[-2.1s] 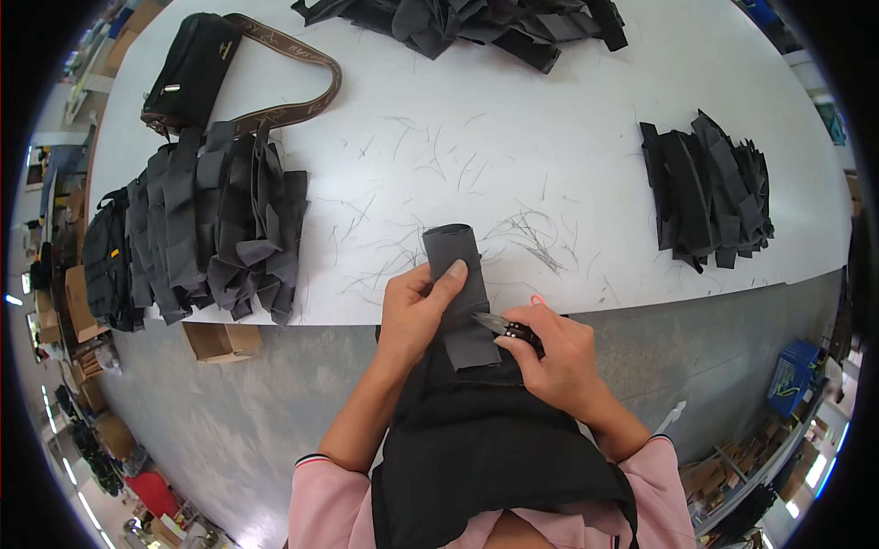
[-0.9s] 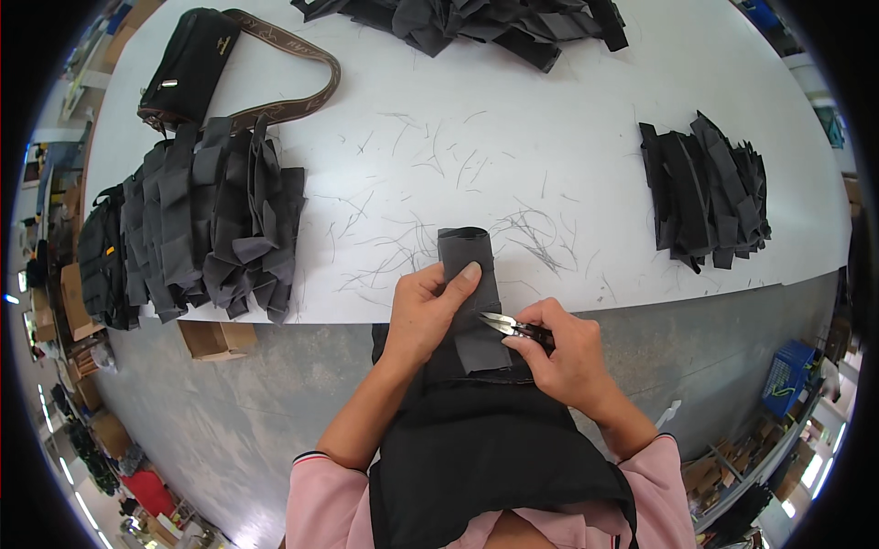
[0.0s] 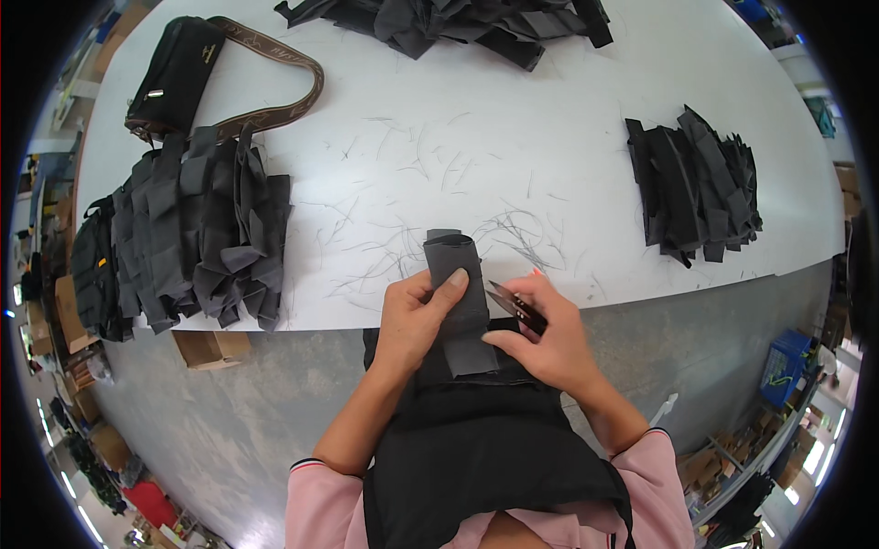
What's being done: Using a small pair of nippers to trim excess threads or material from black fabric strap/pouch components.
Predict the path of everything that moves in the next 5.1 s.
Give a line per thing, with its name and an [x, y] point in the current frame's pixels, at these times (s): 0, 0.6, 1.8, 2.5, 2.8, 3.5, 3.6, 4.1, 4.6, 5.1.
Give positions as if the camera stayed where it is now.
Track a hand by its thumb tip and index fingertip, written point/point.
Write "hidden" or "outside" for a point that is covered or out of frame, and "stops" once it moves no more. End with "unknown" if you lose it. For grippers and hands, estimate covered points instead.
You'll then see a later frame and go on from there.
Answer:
thread nippers with orange cord: [516, 306] [518, 308] [520, 314] [619, 235] [679, 199] [526, 233] [518, 234] [512, 229] [521, 277] [492, 291]
black fabric strap piece: [460, 302] [456, 298] [456, 283] [367, 256] [219, 200] [187, 170] hidden hidden hidden hidden
black fabric strap piece: hidden hidden hidden hidden [664, 173] [466, 218] [460, 222] [473, 231] [451, 275] [458, 289]
left hand: [463, 271]/[474, 281] [458, 270]/[468, 276] [460, 270]/[468, 275] [317, 271]/[339, 272] [160, 257]/[174, 262] [462, 227]/[474, 199] [459, 233]/[456, 192] [446, 241]/[448, 217] [422, 230]/[449, 272] [431, 239]/[436, 286]
right hand: [496, 322]/[509, 303] [505, 321]/[516, 303] [509, 323]/[516, 300] [602, 226]/[603, 228] [667, 202]/[688, 189] [479, 258]/[478, 225] [478, 257]/[480, 225] [502, 236]/[498, 210] [478, 274]/[494, 238] [508, 297]/[491, 271]

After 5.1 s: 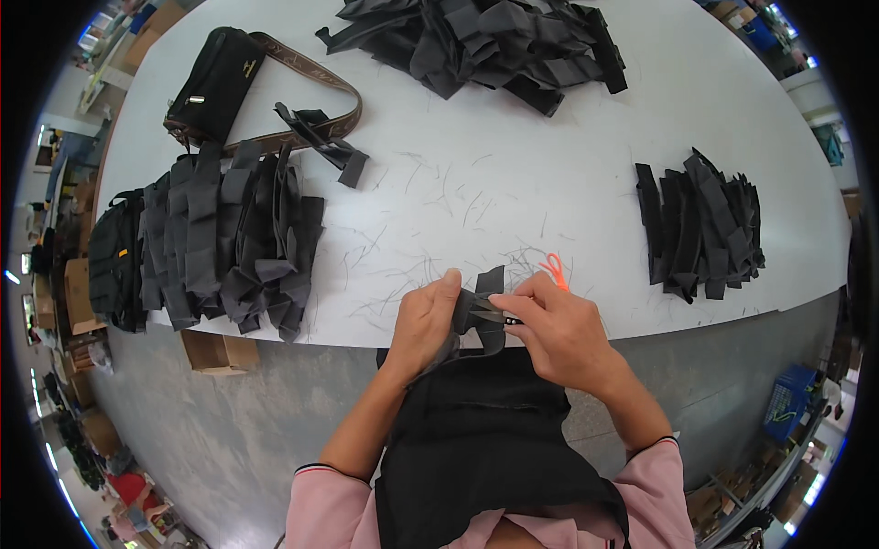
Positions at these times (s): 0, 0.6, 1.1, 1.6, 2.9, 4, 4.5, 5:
thread nippers with orange cord: [503, 318] [512, 318] [507, 329] [503, 339] [516, 346] [529, 301] [528, 294] [502, 334]
black fabric strap piece: [472, 316] [477, 326] [461, 357] [462, 360] [476, 361] [481, 292] [466, 287] [454, 283]
left hand: [451, 269]/[452, 313] [460, 275]/[447, 319] [479, 287]/[457, 337] [482, 299]/[459, 345] [487, 306]/[461, 341] [473, 319]/[461, 273] [481, 329]/[469, 288] [475, 327]/[455, 282]
right hand: [517, 325]/[503, 300] [524, 324]/[517, 305] [522, 338]/[497, 332] [514, 346]/[495, 340] [533, 349]/[527, 337] [498, 293]/[518, 281] [511, 305]/[526, 279] [514, 350]/[512, 324]

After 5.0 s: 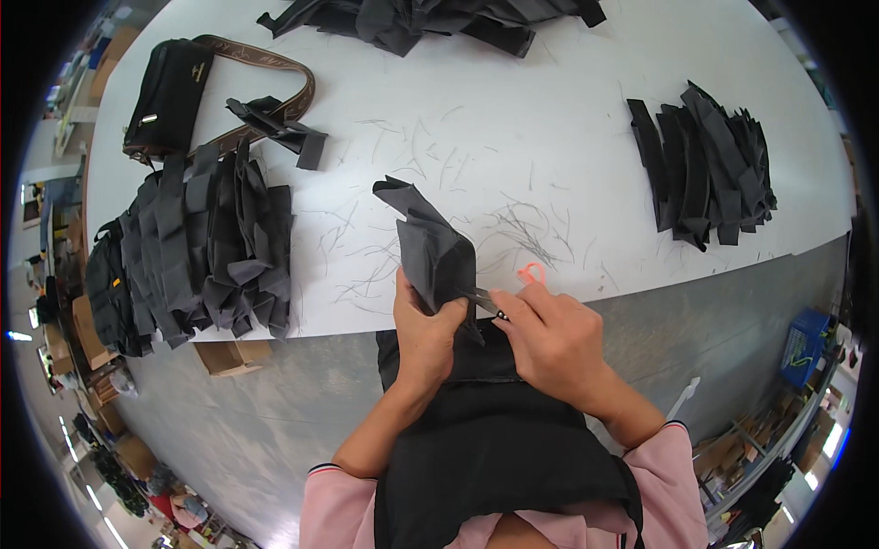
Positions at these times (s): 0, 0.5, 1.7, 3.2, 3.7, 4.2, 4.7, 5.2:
thread nippers with orange cord: [493, 307] [508, 310] [496, 302] [497, 307] [512, 300] [474, 345] [479, 347] [479, 354]
black fabric strap piece: [435, 255] [438, 261] [443, 262] [448, 265] [439, 265] [421, 250] [410, 256] [412, 256]
left hand: [464, 301]/[437, 253] [461, 304]/[442, 256] [466, 312]/[450, 259] [469, 309]/[454, 264] [462, 301]/[442, 254] [397, 261]/[454, 242] [361, 260]/[434, 229] [367, 263]/[443, 237]
right hand: [510, 322]/[502, 296] [510, 322]/[512, 298] [506, 316]/[498, 296] [508, 319]/[503, 298] [508, 309]/[503, 286] [458, 353]/[458, 327] [481, 353]/[481, 333] [480, 355]/[478, 340]

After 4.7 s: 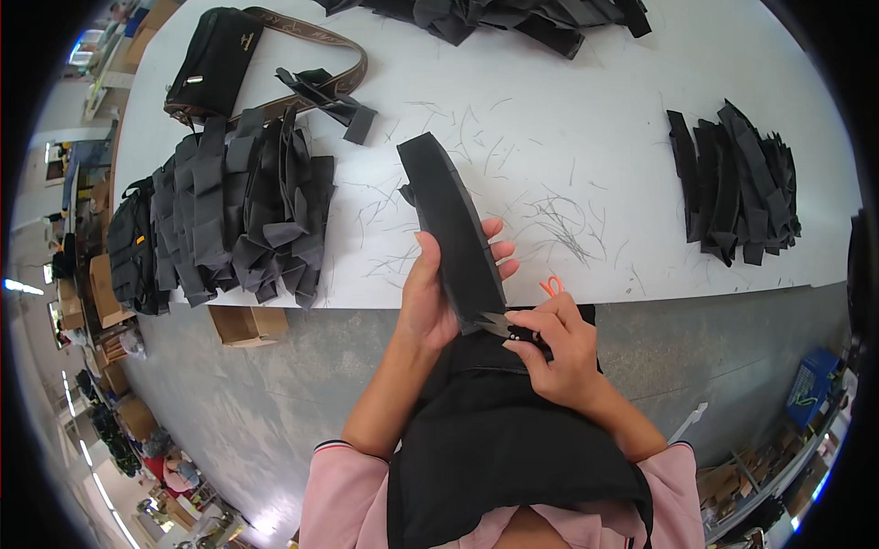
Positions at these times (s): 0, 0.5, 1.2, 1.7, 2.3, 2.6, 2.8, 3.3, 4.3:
thread nippers with orange cord: [511, 331] [510, 337] [502, 291] [503, 299] [536, 287] [541, 297] [520, 281] [487, 315] [483, 324]
black fabric strap piece: [453, 233] [455, 233] [461, 234] [462, 234] [464, 243] [467, 246] [463, 255] [482, 259] [484, 272]
left hand: [405, 230]/[478, 210] [410, 234]/[487, 219] [432, 237]/[494, 220] [432, 237]/[491, 221] [424, 238]/[472, 235] [425, 240]/[465, 242] [448, 251]/[484, 240] [481, 261]/[514, 252] [490, 277]/[521, 264]
right hand: [511, 338]/[515, 315] [511, 339]/[512, 322] [506, 300]/[510, 279] [514, 308]/[516, 288] [531, 298]/[535, 273] [539, 299]/[544, 282] [517, 299]/[522, 276] [491, 320]/[494, 301] [490, 329]/[489, 313]

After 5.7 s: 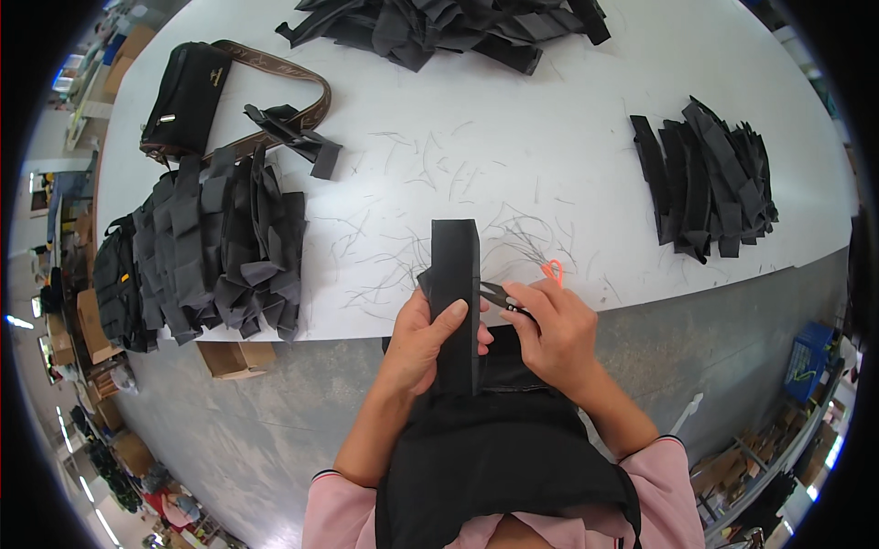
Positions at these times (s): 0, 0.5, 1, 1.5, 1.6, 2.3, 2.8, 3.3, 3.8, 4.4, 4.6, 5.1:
thread nippers with orange cord: [507, 301] [524, 304] [494, 305] [523, 276] [529, 269] [515, 266] [532, 246] [513, 282] [508, 278] [517, 246] [496, 247] [511, 228]
black fabric strap piece: [455, 302] [458, 310] [473, 314] [477, 316] [484, 321] [466, 323] [472, 346] [467, 354] [455, 356] [459, 287] [449, 294] [444, 300]
left hand: [463, 300]/[463, 285] [472, 315]/[467, 296] [489, 329]/[483, 293] [490, 326]/[479, 281] [489, 321]/[489, 289] [448, 281]/[482, 249] [460, 297]/[493, 273] [465, 305]/[501, 285] [469, 308]/[498, 286] [479, 303]/[468, 258] [473, 314]/[446, 271] [482, 308]/[432, 277]
right hand: [512, 307]/[512, 286] [519, 307]/[520, 288] [501, 314]/[500, 293] [508, 287]/[511, 263] [506, 279]/[511, 262] [513, 278]/[514, 250] [527, 259]/[525, 238] [528, 287]/[520, 267] [534, 280]/[525, 262] [493, 263]/[493, 263] [476, 267]/[483, 267] [482, 240]/[482, 250]

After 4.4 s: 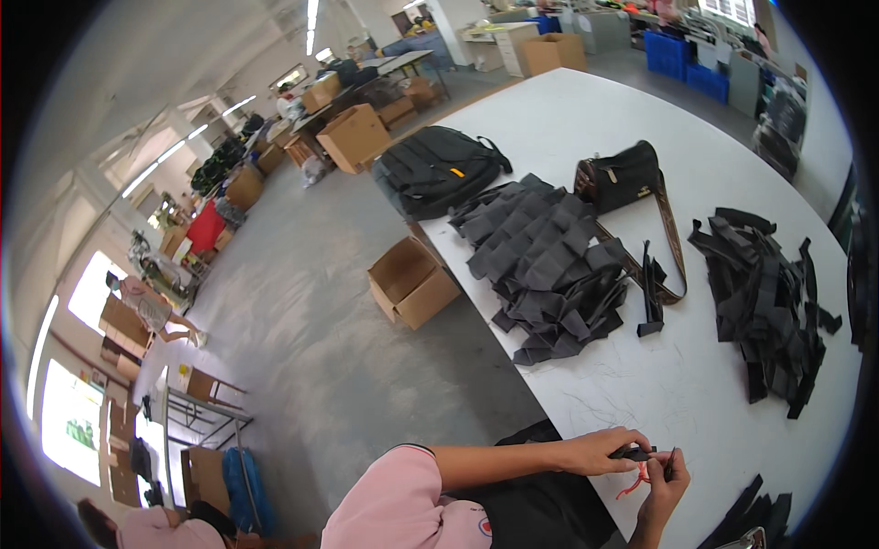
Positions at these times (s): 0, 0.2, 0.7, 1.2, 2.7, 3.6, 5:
thread nippers with orange cord: [669, 465] [665, 455] [678, 455] [664, 426] [606, 409] [643, 489] [605, 488]
black fabric strap piece: [630, 453] [627, 449] [633, 448] [608, 450] [546, 398] [591, 486] [586, 481]
left hand: [631, 468]/[646, 447] [624, 469]/[637, 440] [635, 470]/[645, 433] [611, 457]/[625, 405] [559, 390]/[571, 387] [607, 487]/[615, 477] [594, 488]/[612, 466]
right hand: [651, 462]/[653, 461] [647, 454]/[650, 457] [666, 446]/[657, 451] [644, 416]/[633, 419] [593, 404]/[608, 393] [639, 489]/[653, 484] [598, 494]/[615, 481]

